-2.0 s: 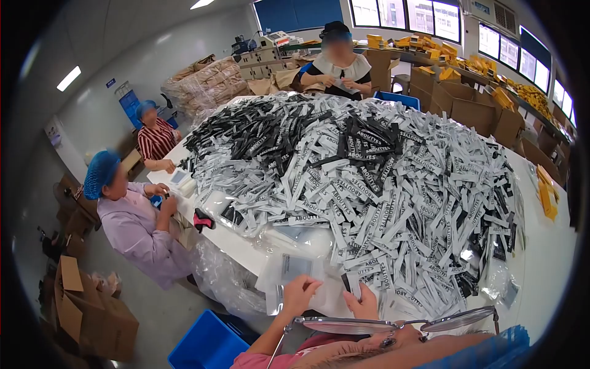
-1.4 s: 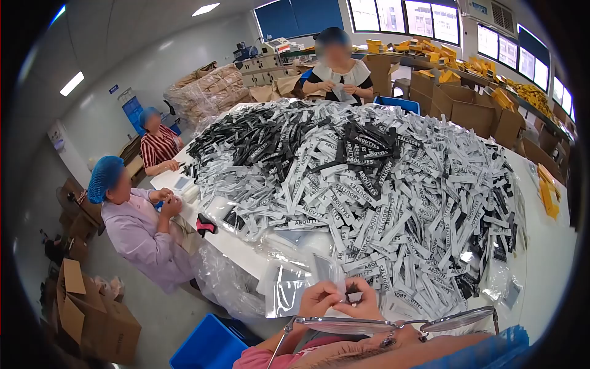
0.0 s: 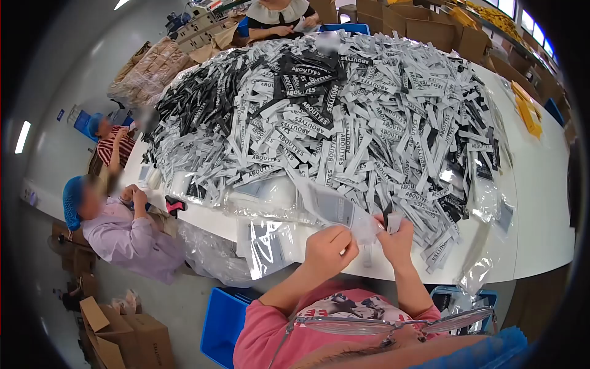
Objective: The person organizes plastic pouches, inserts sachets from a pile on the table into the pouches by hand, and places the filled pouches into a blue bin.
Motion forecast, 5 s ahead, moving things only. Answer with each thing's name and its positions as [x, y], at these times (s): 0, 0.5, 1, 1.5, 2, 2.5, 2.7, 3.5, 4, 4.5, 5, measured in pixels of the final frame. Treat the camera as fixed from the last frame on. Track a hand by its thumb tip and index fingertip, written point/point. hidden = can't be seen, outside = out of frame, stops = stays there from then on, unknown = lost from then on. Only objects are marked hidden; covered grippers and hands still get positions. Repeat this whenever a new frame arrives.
clear plastic pouch: [336, 210] [330, 219] [315, 211] [323, 219] [347, 225] [361, 226] [364, 229] [379, 252] [397, 273] [448, 314] hidden
bunch of black and white sachets: [390, 220] [378, 222] [367, 223] [383, 231] [390, 235] [391, 238] [389, 242] [381, 257] [421, 295] [445, 317] hidden
left hand: [354, 245]/[349, 237] [367, 250]/[368, 201] [355, 230]/[350, 193] [363, 234]/[359, 197] [380, 247]/[384, 210] [392, 244]/[393, 215] [393, 249]/[396, 221] [380, 242]/[378, 236] [392, 269]/[393, 265] [416, 289]/[429, 266] [388, 299]/[397, 283]
right hand: [373, 226]/[375, 221] [362, 232]/[365, 227] [380, 233]/[382, 218] [379, 242]/[389, 208] [407, 243]/[402, 234] [401, 252]/[406, 235] [403, 247]/[404, 237] [395, 247]/[396, 242] [411, 278]/[411, 274] [467, 327]/[467, 325] [470, 255]/[474, 249]

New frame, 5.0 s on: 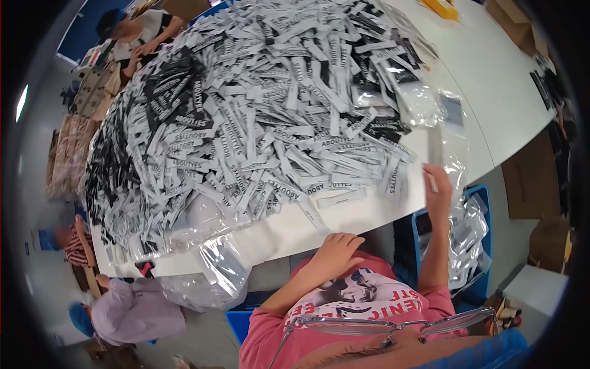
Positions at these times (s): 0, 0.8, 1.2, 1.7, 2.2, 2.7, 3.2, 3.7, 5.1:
clear plastic pouch: [225, 262] [225, 262] [225, 262] [225, 262] [225, 262] [225, 262] [225, 262] [225, 262] [229, 274]
bunch of black and white sachets: [431, 183] [342, 213] [339, 234] [320, 207] [298, 218] [290, 248] [275, 228] [258, 235] [231, 231]
left hand: [359, 259]/[361, 239] [344, 217]/[348, 205] [327, 235]/[329, 230] [319, 216]/[313, 203] [304, 216]/[305, 212] [296, 242]/[288, 236] [279, 247]/[261, 221] [255, 257]/[248, 232] [231, 248]/[232, 251]
right hand: [428, 173]/[429, 165] [352, 219]/[354, 212] [343, 230]/[340, 220] [338, 208]/[337, 206] [317, 224]/[316, 225] [290, 243]/[288, 239] [290, 238]/[288, 236] [270, 249]/[256, 236] [232, 239]/[230, 240]

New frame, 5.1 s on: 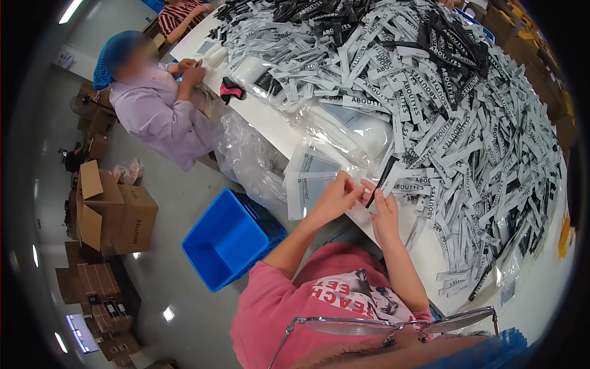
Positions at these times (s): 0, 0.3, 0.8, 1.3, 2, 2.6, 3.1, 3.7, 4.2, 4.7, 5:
clear plastic pouch: [321, 195] [320, 191] [359, 202] [393, 174] [421, 187] [415, 186] [420, 188] [419, 176] [424, 176] [416, 157] [403, 155]
bunch of black and white sachets: [383, 182] [378, 176] [377, 175] [439, 204] [451, 197] [451, 198] [463, 207] [448, 213] [450, 210] [432, 176] [414, 179]
white sachet: hidden hidden hidden hidden hidden hidden hidden hidden hidden [372, 256] [381, 241]
left hand: [361, 188]/[353, 188] [353, 180]/[352, 182] [358, 185]/[355, 187] [416, 196]/[414, 198] [427, 209]/[423, 210] [428, 227]/[454, 190] [435, 215]/[453, 176] [431, 213]/[464, 192] [439, 203]/[468, 175] [434, 177]/[447, 137] [420, 179]/[428, 134]
right hand: [380, 188]/[368, 182] [371, 185]/[362, 181] [369, 194]/[370, 187] [414, 208]/[419, 196] [444, 206]/[450, 196] [436, 212]/[440, 195] [457, 230]/[462, 213] [449, 226]/[455, 214] [457, 215]/[458, 209] [374, 251]/[370, 236] [381, 254]/[376, 240]

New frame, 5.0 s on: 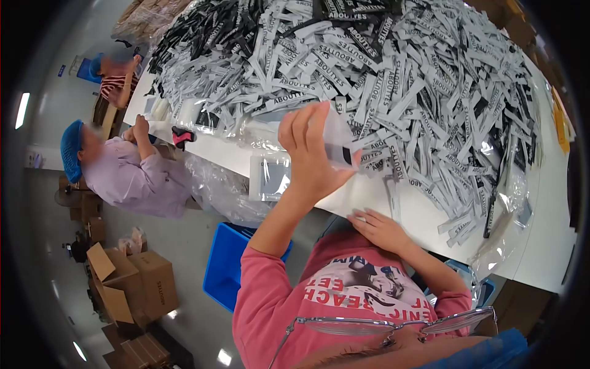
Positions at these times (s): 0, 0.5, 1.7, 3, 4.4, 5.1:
clear plastic pouch: [327, 135] [353, 149] [363, 149] [413, 175] [457, 289] hidden
bunch of black and white sachets: [340, 154] [372, 168] [381, 172] [410, 187] [452, 289] hidden
white sachet: [361, 220] [436, 167] [404, 173] hidden hidden hidden
left hand: [354, 150]/[326, 105] [389, 159]/[358, 118] [397, 159]/[391, 133] [402, 161]/[397, 156] [437, 225]/[439, 226] [416, 230]/[421, 223]
right hand: [367, 232]/[355, 220] [464, 185]/[471, 182] [403, 190]/[408, 176] [430, 177]/[431, 170] [470, 308]/[470, 304] [492, 225]/[494, 225]

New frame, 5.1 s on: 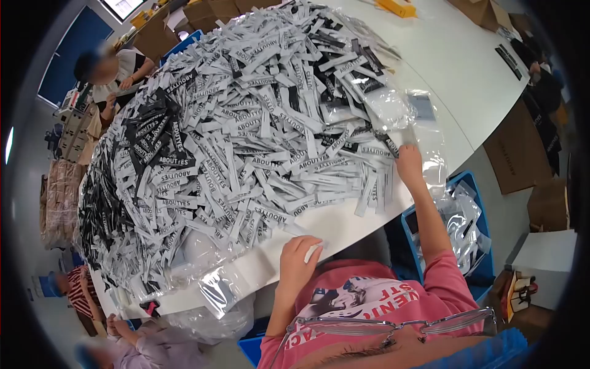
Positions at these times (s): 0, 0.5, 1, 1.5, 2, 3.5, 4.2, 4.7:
clear plastic pouch: [224, 288] [224, 288] [224, 288] [224, 288] [224, 288] [241, 254] [252, 245] [244, 250]
black sachet bunched with white sachets: [390, 145] [325, 228] [293, 220] [291, 223] [284, 231] [264, 241] [285, 216] [287, 225]
left hand: [320, 248]/[318, 241] [333, 226]/[343, 217] [298, 217]/[299, 209] [298, 222]/[288, 215] [270, 243]/[275, 217] [254, 259]/[250, 263] [286, 254]/[253, 230] [271, 248]/[232, 227]
right hand: [400, 156]/[401, 153] [343, 229]/[340, 227] [345, 149]/[341, 139] [308, 230]/[308, 223] [291, 244]/[288, 239] [262, 253]/[260, 245] [278, 239]/[279, 237] [293, 233]/[290, 223]

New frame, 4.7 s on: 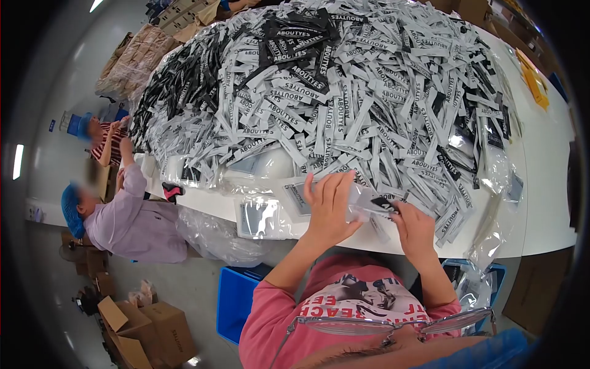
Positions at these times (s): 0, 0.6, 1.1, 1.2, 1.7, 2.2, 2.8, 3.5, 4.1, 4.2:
clear plastic pouch: [323, 198] [332, 205] [346, 212] [346, 214] [363, 218] [387, 234] [393, 248] [472, 315] hidden hidden
black sachet bunched with white sachets: [383, 203] [386, 213] [382, 213] [381, 217] [382, 229] [383, 241] [432, 283] [470, 317] hidden hidden
black sachet: [450, 169] [450, 169] [450, 169] [450, 169] [450, 169] [450, 169] [450, 169] [450, 169] [460, 167] [462, 184]
left hand: [359, 214]/[349, 173] [367, 227]/[371, 184] [378, 234]/[383, 196] [380, 234]/[382, 201] [394, 244]/[378, 195] [388, 226]/[385, 224] [395, 246]/[393, 242] [412, 254]/[423, 239] [400, 248]/[406, 233] [410, 239]/[415, 225]
right hand: [392, 214]/[395, 204] [387, 219]/[392, 208] [391, 218]/[394, 210] [391, 217]/[394, 210] [392, 227]/[388, 221] [407, 232]/[407, 228] [417, 255]/[417, 250] [499, 316]/[505, 313] [462, 185]/[464, 182] [456, 205]/[458, 202]

